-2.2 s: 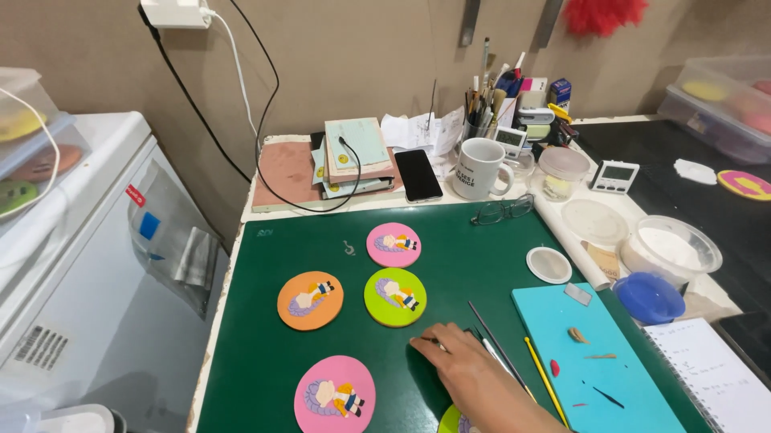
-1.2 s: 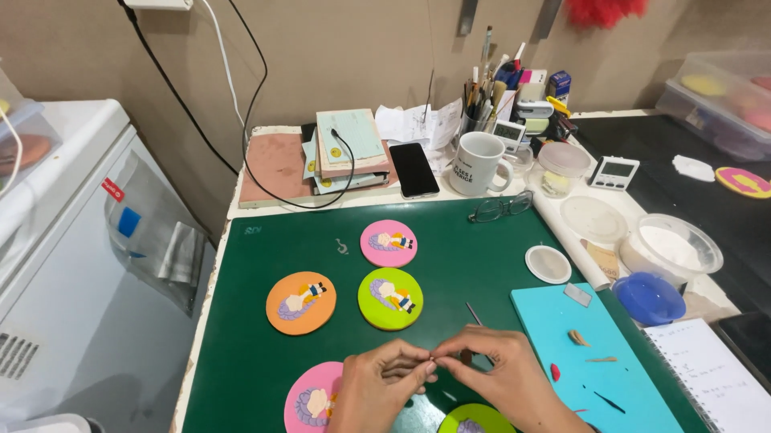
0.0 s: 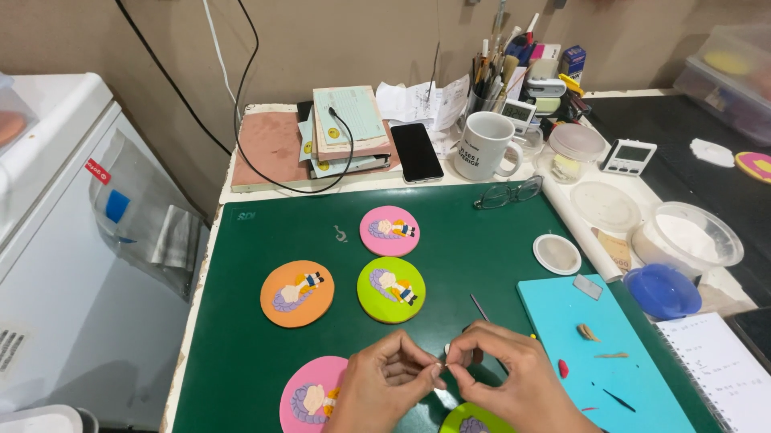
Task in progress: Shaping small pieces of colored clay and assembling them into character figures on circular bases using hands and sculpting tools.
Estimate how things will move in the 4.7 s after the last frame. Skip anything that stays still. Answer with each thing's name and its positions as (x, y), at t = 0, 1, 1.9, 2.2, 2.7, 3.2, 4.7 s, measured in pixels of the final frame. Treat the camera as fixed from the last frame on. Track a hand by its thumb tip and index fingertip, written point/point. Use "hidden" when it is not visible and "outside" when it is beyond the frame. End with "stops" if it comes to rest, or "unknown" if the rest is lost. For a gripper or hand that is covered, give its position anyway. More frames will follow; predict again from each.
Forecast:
lime green disc with clay figure: (475, 422) (475, 422) (475, 422) (475, 422) (455, 389) stops
tiny cream clay piece: (442, 366) (438, 368) (434, 367) (431, 366) (425, 365) (420, 364) (444, 375)
left hand: (443, 371)/(429, 367) (443, 370)/(439, 370) (432, 367)/(430, 365) (421, 360)/(422, 356) (405, 351)/(407, 343) (426, 349)/(423, 360) (449, 379)/(448, 377)
right hand: (450, 364)/(449, 363) (446, 367)/(446, 366) (475, 403)/(477, 406) outside (475, 391)/(468, 388) (462, 386)/(454, 376) (449, 379)/(446, 371)

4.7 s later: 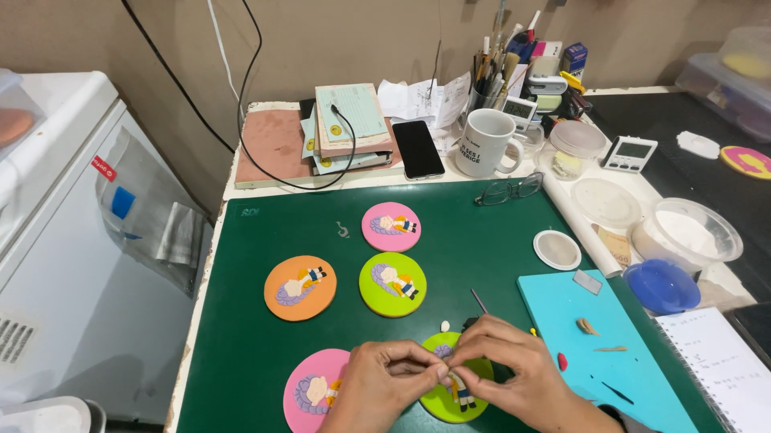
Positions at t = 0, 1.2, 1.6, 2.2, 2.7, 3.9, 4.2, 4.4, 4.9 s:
silver craft knife: hidden hidden hidden hidden hidden (516, 367) (522, 356) (568, 353) (762, 404)
tiny cream clay piece: (445, 367) (435, 359) (431, 355) (430, 356) (427, 354) (426, 350) (423, 351) (424, 347) (427, 339)
left hand: (450, 371)/(449, 369) (439, 362)/(433, 359) (436, 361)/(431, 357) (434, 359)/(431, 357) (432, 361)/(430, 355) (426, 348)/(423, 349) (426, 347)/(424, 348) (418, 349)/(426, 344) (415, 345)/(427, 333)
right hand: (450, 371)/(447, 363) (465, 364)/(464, 361) (466, 366)/(462, 360) (455, 363)/(455, 367) (458, 365)/(461, 373) (520, 384)/(533, 385) (519, 366)/(536, 371) (562, 355)/(567, 361) (704, 399)/(717, 399)

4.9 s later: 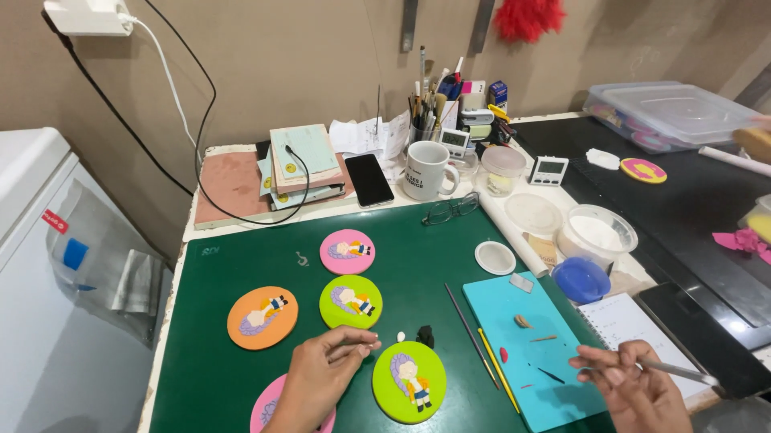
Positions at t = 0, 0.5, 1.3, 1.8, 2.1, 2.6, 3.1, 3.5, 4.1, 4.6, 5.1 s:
lime green disc with clay figure: (408, 381) (408, 381) (408, 381) (408, 381) (408, 381) (408, 381) (408, 381) (411, 384) (421, 398) stops
silver craft knife: (657, 366) (569, 405) (571, 411) (568, 400) (582, 399) (578, 401) (570, 424) (558, 426) (555, 428) (555, 429) (514, 429)
tiny cream clay piece: (376, 344) (371, 351) (365, 361) stops
left hand: (367, 352)/(378, 340) (373, 354)/(376, 347) (362, 369)/(372, 345) (366, 377)/(374, 348) (370, 364)/(366, 361) (366, 360)/(373, 348) (375, 372)/(380, 346) (410, 428)/(399, 342) outside/(409, 358) (418, 430)/(414, 366) (411, 421)/(411, 395)
right hand: (614, 368)/(624, 367) (529, 429)/(526, 381) (532, 414)/(524, 383) (547, 397)/(548, 422) (561, 393)/(553, 410) (562, 396)/(548, 412) (554, 423)/(555, 395) (535, 406)/(537, 409) (534, 404)/(534, 413) (535, 407)/(535, 419) (492, 405)/(497, 428)

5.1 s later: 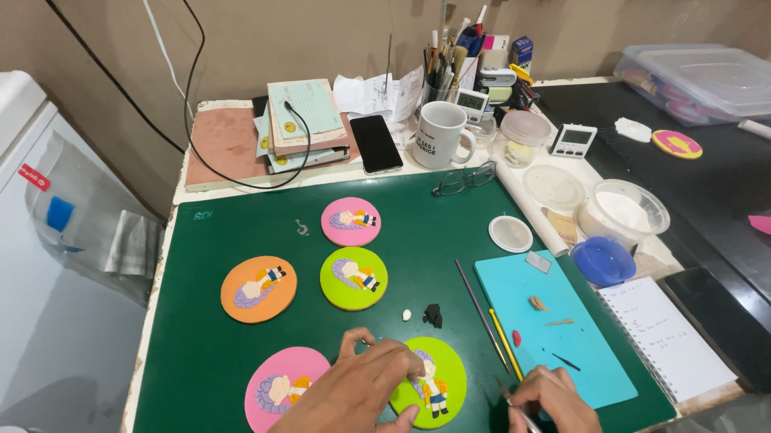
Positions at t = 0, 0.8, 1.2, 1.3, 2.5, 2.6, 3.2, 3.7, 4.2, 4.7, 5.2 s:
silver craft knife: (526, 420) (460, 414) (461, 414) (461, 414) (501, 392) (503, 384) (492, 391) stops
left hand: (416, 408)/(417, 380) (407, 395)/(408, 380) (408, 394)/(410, 382) (408, 394)/(415, 379) (396, 388)/(406, 379) (387, 399)/(411, 382) (389, 400)/(420, 389) stops
right hand: (503, 393)/(507, 417) (433, 403)/(448, 410) (436, 401)/(450, 412) (436, 401)/(450, 412) (455, 374)/(448, 362) (460, 374)/(451, 366) (451, 383)/(444, 382) stops

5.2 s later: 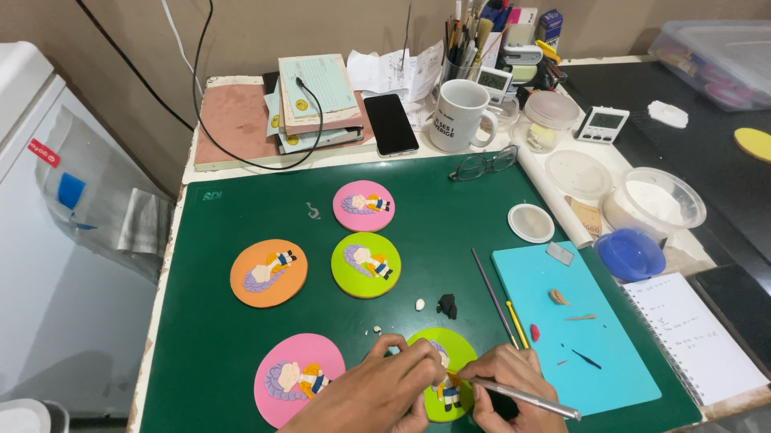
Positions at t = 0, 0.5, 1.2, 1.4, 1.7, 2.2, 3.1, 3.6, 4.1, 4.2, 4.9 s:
silver craft knife: (511, 392) (512, 391) (525, 385) (540, 378) (624, 347) (639, 364) (640, 383) (629, 380) (624, 371) (624, 385) (610, 377)
left hand: (406, 390)/(433, 383) (408, 391)/(432, 379) (410, 389)/(431, 378) (393, 358)/(414, 338) (377, 333)/(384, 312) (385, 341)/(395, 323) (385, 343)/(400, 329) (387, 342)/(405, 322) stops
right hand: (465, 382)/(457, 377) (465, 381)/(458, 377) (477, 373)/(470, 366) (494, 363)/(482, 346) (569, 347)/(557, 347) (598, 338)/(603, 338) (625, 347)/(592, 354) (603, 351)/(587, 354) (597, 343)/(584, 345) (601, 354)/(588, 357) (588, 352)/(576, 355)

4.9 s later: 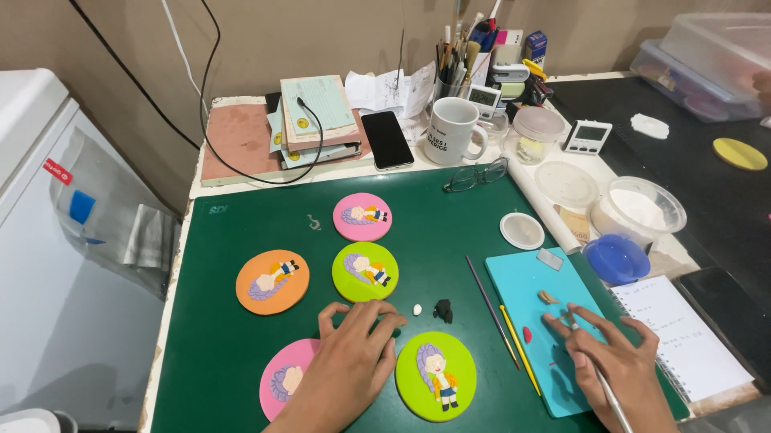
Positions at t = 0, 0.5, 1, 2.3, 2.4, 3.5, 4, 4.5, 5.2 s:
silver craft knife: (599, 374) (590, 370) (597, 356) (590, 374) (591, 378) (581, 372) (586, 368) (584, 346) (578, 329)
thin tan clay strand: (558, 316) (552, 314) (547, 310) (553, 314) (552, 303) (550, 305) (553, 293) (542, 309) (533, 310)
right hand: (576, 350)/(567, 355) (569, 343)/(552, 336) (572, 330)/(560, 339) (560, 350)/(546, 322) (566, 360)/(549, 328) (557, 351)/(551, 342) (558, 337)/(552, 339) (552, 321)/(540, 321) (545, 321)/(577, 322)

